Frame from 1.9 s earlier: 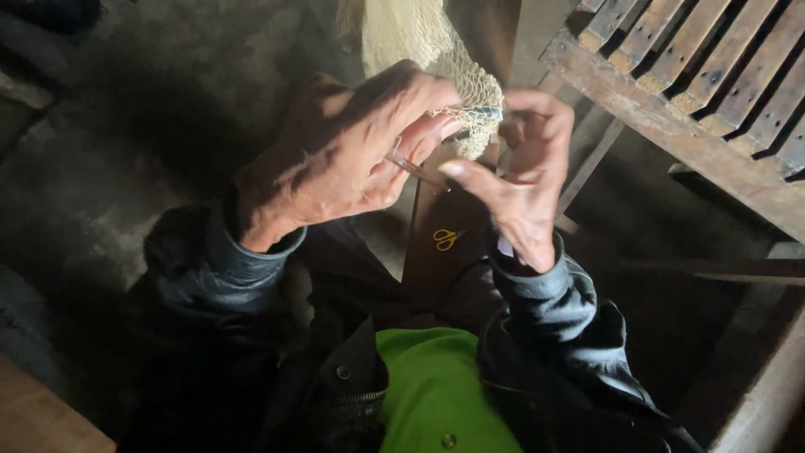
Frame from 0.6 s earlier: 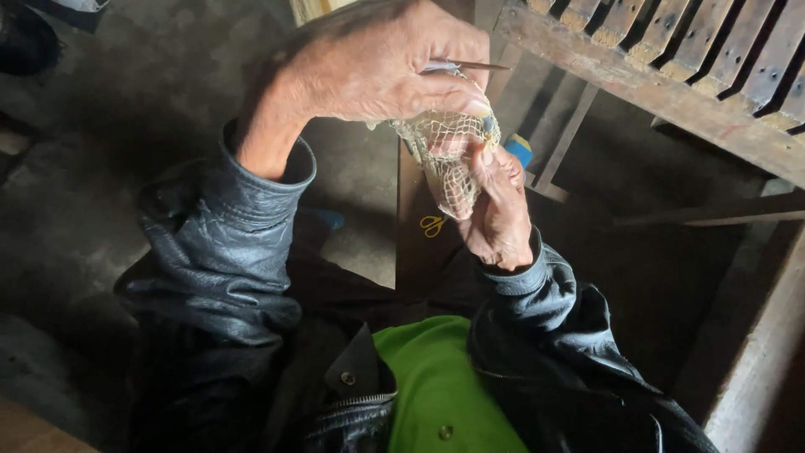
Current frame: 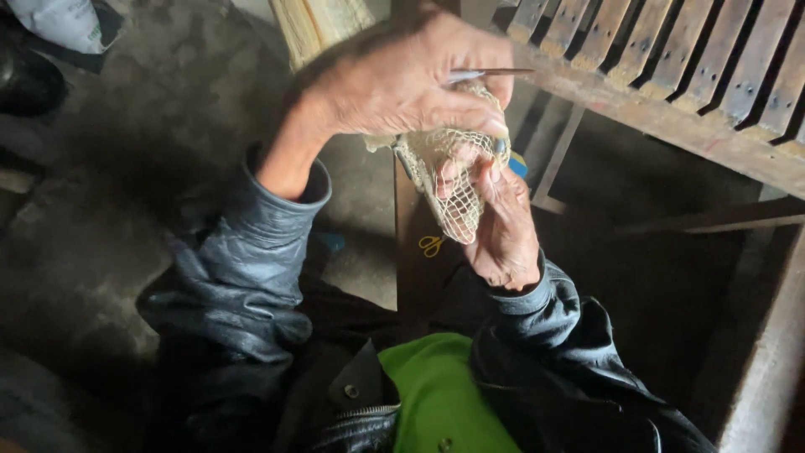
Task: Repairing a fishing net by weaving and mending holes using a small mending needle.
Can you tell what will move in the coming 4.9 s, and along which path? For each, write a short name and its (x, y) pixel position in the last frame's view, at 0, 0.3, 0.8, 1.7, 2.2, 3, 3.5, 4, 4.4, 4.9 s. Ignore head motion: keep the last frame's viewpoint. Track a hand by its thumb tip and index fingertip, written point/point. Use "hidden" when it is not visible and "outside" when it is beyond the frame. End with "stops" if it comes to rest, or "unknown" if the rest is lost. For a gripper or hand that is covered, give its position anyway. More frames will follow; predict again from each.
cream fishing net with sinkers: (440, 145) (439, 159) (415, 134) (413, 134) (409, 140) (401, 122) (395, 124) (399, 129) stops
small brown mending needle: (481, 73) (432, 103) (360, 174) (353, 154) (366, 168) (379, 170) (407, 164) (412, 166) (417, 163) (423, 159)
left hand: (494, 124)/(486, 114) (476, 111)/(464, 69) (405, 162)/(399, 128) (388, 118)/(395, 118) (393, 136)/(397, 113) (368, 179)/(383, 173) (395, 170)/(402, 149) (396, 173)/(408, 154) (400, 168)/(411, 151) (408, 162)/(416, 150)
right hand: (488, 170)/(459, 159) (476, 151)/(457, 134) (438, 189)/(451, 148) (424, 191)/(425, 170) (429, 177)/(424, 163) (430, 169)/(422, 156) (429, 171)/(422, 165) (432, 174)/(423, 149) (433, 174)/(426, 160) (435, 172)/(429, 156)

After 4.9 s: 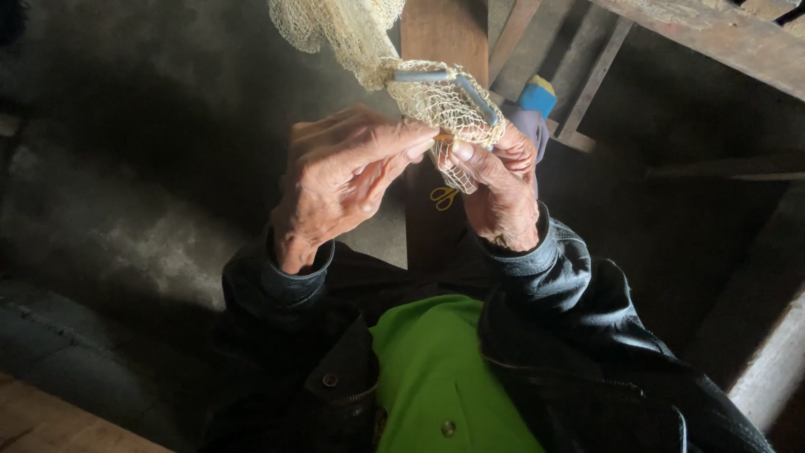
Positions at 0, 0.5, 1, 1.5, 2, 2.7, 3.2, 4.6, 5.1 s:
cream fishing net with sinkers: (413, 86) (407, 81) (407, 91) (404, 92) (410, 91) (410, 90) (400, 95) (397, 86) (394, 95)
small brown mending needle: (439, 137) (441, 143) (437, 148) (430, 149) (431, 145) (432, 141) (430, 142) (425, 144) (419, 155)
left hand: (419, 138)/(429, 127) (396, 185)/(432, 126) (427, 174)/(429, 134) (419, 163)/(426, 133) (419, 157)/(428, 130) (415, 148)/(430, 132) (416, 148)/(430, 135) (420, 145)/(423, 127) (420, 161)/(416, 141)
right hand: (453, 148)/(446, 125) (448, 153)/(441, 132) (452, 152)/(445, 128) (444, 153)/(441, 159) (445, 151)/(441, 156) (446, 148)/(444, 150) (448, 149)/(447, 154) (445, 141)/(444, 142) (427, 157)/(424, 163)

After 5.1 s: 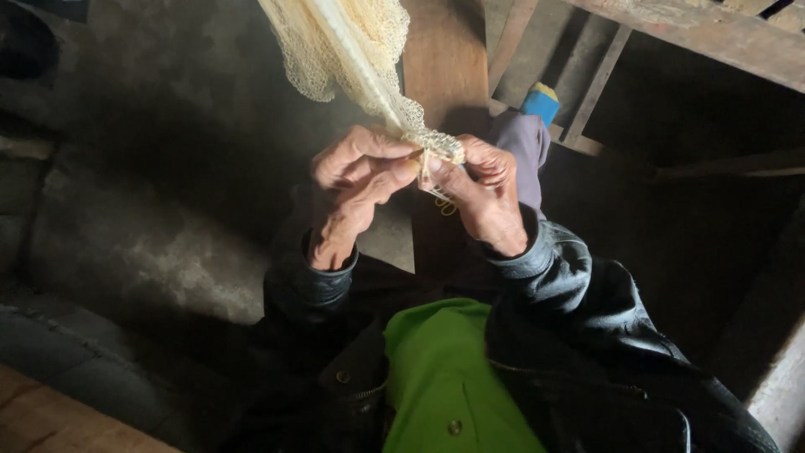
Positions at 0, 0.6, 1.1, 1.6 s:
left hand: (416, 161)/(412, 143) (415, 162)/(419, 148) (412, 156)/(418, 143) (428, 158)/(433, 152)
right hand: (423, 158)/(421, 165) (433, 160)/(436, 172) (426, 155)/(433, 169) (450, 148)/(447, 138)

